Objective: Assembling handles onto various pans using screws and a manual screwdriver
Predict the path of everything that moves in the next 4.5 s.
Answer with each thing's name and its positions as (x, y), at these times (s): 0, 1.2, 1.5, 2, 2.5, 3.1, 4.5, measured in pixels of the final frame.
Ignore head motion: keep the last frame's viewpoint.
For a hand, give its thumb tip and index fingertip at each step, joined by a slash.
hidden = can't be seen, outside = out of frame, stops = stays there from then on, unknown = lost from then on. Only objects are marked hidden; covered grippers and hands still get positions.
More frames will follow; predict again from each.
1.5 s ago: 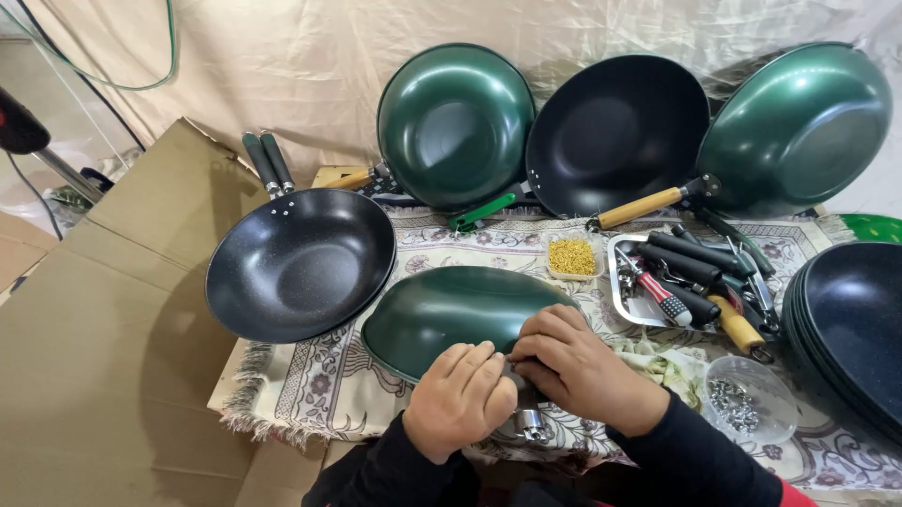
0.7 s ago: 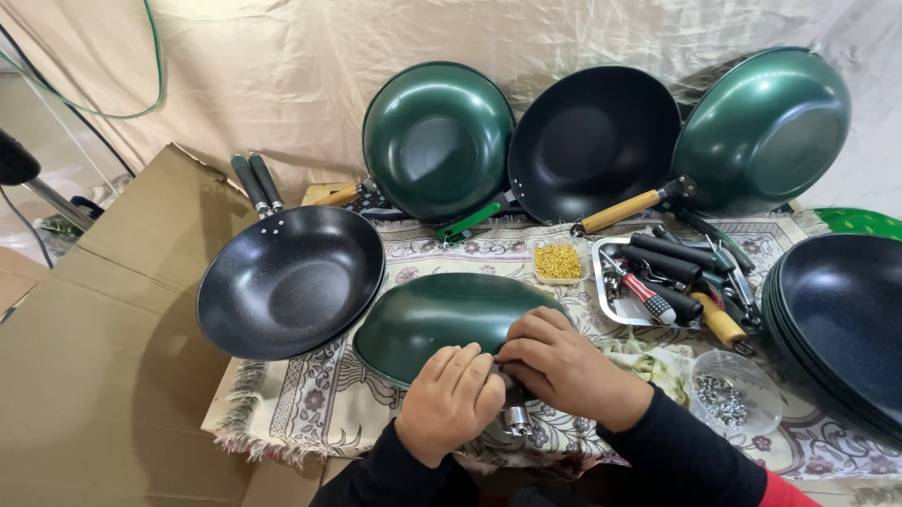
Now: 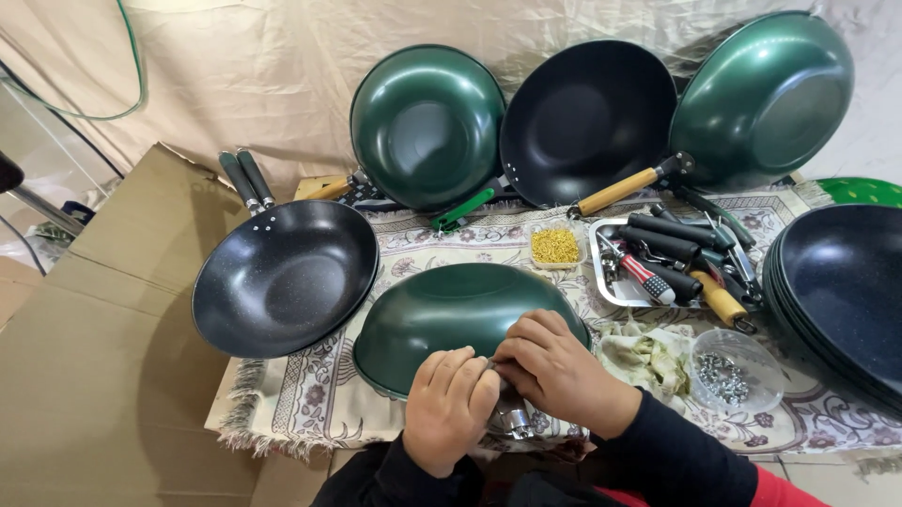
green wok without a grip: (462, 324) (488, 340) (503, 342) (505, 349) (512, 342) (502, 341) (485, 324)
silver metal handle bracket: (512, 408) (536, 431) (555, 435) (550, 436) (557, 431) (543, 430) (514, 389)
left hand: (489, 372)/(491, 374) (510, 396)/(524, 382) (517, 402)/(541, 388) (523, 406)/(539, 391) (529, 402)/(548, 388) (509, 399)/(524, 398) (492, 384)/(509, 362)
right hand: (494, 366)/(500, 360) (524, 389)/(521, 379) (547, 398)/(549, 392) (727, 364)/(721, 351) (716, 372)/(707, 377) (715, 375)/(702, 374) (515, 370)/(509, 354)

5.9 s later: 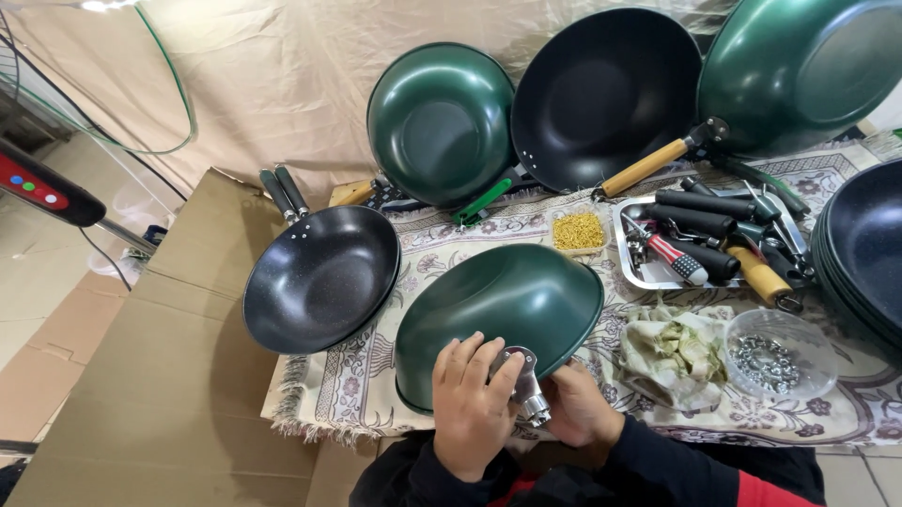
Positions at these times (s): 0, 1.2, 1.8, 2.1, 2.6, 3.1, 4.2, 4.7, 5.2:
green wok without a grip: (496, 321) (487, 311) (506, 315) (506, 316) (503, 312) (489, 312) (443, 326) stops
silver metal handle bracket: (526, 386) (483, 370) (490, 380) (489, 383) (489, 377) (493, 375) (508, 383) (513, 387) (518, 385)
left hand: (508, 372)/(518, 358) (475, 361)/(478, 349) (488, 371)/(484, 361) (487, 385)/(480, 367) (486, 399)/(475, 362) (495, 365)/(484, 363) (499, 359)/(490, 375) (504, 360)/(495, 378) (513, 356)/(498, 376)
right hand: (530, 360)/(519, 347) (515, 372)/(499, 373) (589, 401)/(572, 391) (766, 352)/(759, 335) (750, 354)/(755, 369) (748, 359)/(749, 357) (530, 368)/(519, 357) (525, 369)/(523, 357) (532, 365)/(547, 354)

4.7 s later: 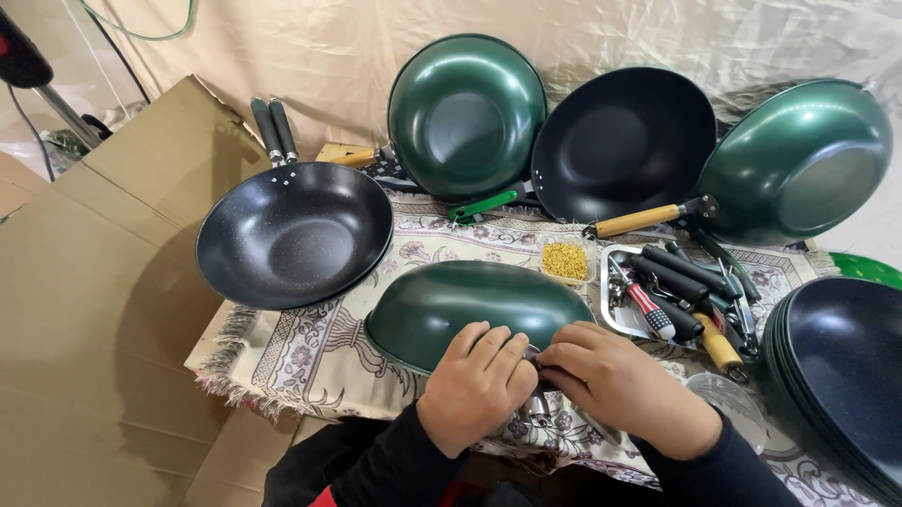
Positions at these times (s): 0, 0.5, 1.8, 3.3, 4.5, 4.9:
right hand: (540, 374)/(539, 362) (538, 371)/(557, 364) (547, 371)/(540, 358) (559, 362)/(539, 343) (547, 366)/(550, 352) (547, 367)/(547, 349)

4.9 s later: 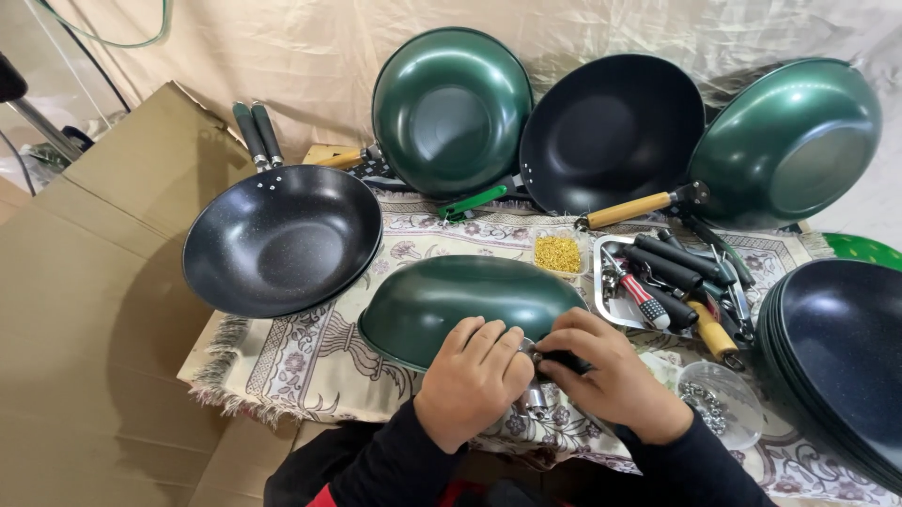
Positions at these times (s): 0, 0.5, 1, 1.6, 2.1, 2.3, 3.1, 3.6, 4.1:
green wok without a grip: (469, 310) (470, 310) (469, 310) (468, 309) (470, 310) (469, 311) (477, 312) (484, 316) (504, 349)
silver metal handle bracket: (533, 379) (532, 379) (531, 381) (532, 383) (531, 385) (530, 386) (524, 382) (528, 372) (554, 407)
left hand: (531, 352)/(515, 365) (530, 349)/(514, 364) (531, 351)/(513, 366) (528, 345)/(514, 363) (528, 347)/(517, 364) (526, 346)/(515, 362) (522, 354)/(516, 353) (466, 370)/(484, 357) (519, 417)/(533, 401)
right hand: (540, 364)/(539, 346) (540, 358)/(529, 346) (544, 360)/(531, 344) (536, 357)/(538, 350) (542, 360)/(532, 355) (540, 359)/(532, 354) (533, 377)/(533, 339) (551, 375)/(550, 348) (575, 392)/(566, 373)

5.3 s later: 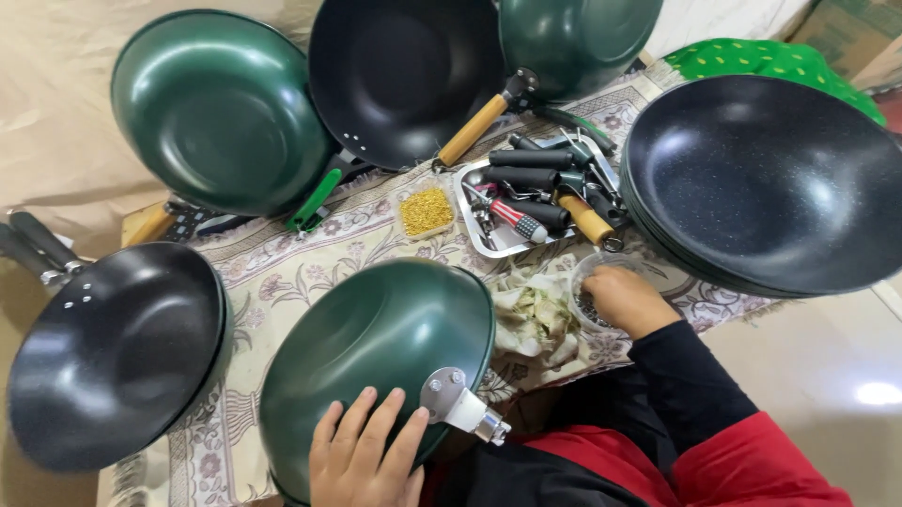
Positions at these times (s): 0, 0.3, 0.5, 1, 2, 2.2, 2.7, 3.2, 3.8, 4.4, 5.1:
green wok without a grip: (375, 366) (372, 370) (374, 370) (383, 373) (382, 375) (383, 373) (376, 377) (345, 367) (341, 363) (348, 373) (345, 358)
silver metal handle bracket: (458, 403) (459, 403) (458, 402) (467, 402) (463, 404) (463, 402) (457, 410) (405, 393) (393, 389) (385, 407) (377, 388)
left hand: (412, 452)/(425, 414) (407, 451)/(421, 417) (411, 448)/(419, 420) (411, 456)/(420, 430) (411, 457)/(417, 434) (411, 456)/(416, 435) (407, 451)/(410, 435) (347, 447)/(354, 425) (337, 436)/(347, 408) (357, 455)/(343, 408) (339, 418)/(337, 393)
right hand: (608, 295)/(596, 297) (587, 288)/(588, 287) (573, 318)/(571, 308) (455, 425)/(455, 406) (441, 371)/(414, 372) (464, 368)/(433, 376) (473, 386)/(457, 374) (410, 411)/(410, 379) (420, 363)/(402, 390) (558, 326)/(548, 314) (612, 298)/(602, 304)

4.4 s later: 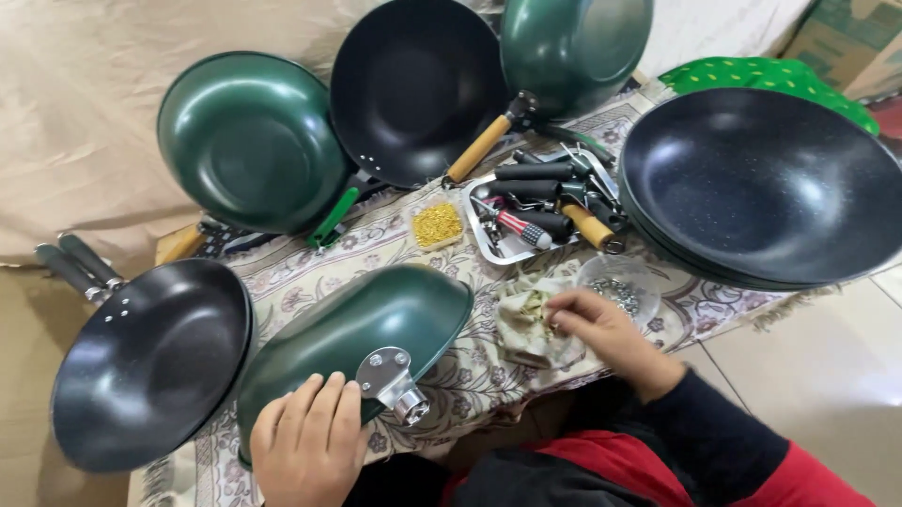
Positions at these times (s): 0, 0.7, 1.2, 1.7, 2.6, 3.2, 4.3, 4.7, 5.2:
green wok without a grip: (358, 352) (355, 341) (344, 341) (341, 343) (303, 367) stops
silver metal handle bracket: (392, 383) (385, 368) (385, 366) (385, 365) (415, 399) (414, 405) (419, 397) stops
left hand: (366, 424)/(354, 385) (350, 393)/(348, 372) (342, 392)/(349, 374) (342, 386)/(348, 374) (366, 396)/(363, 406) (369, 386)/(363, 406) stops
right hand: (555, 319)/(546, 309) (611, 298)/(602, 305) (609, 297)/(601, 300) (594, 292)/(594, 293) (400, 376)/(386, 375) (390, 380)/(399, 377) (386, 373)/(390, 381) (380, 394)/(392, 371) (375, 389)/(383, 373)

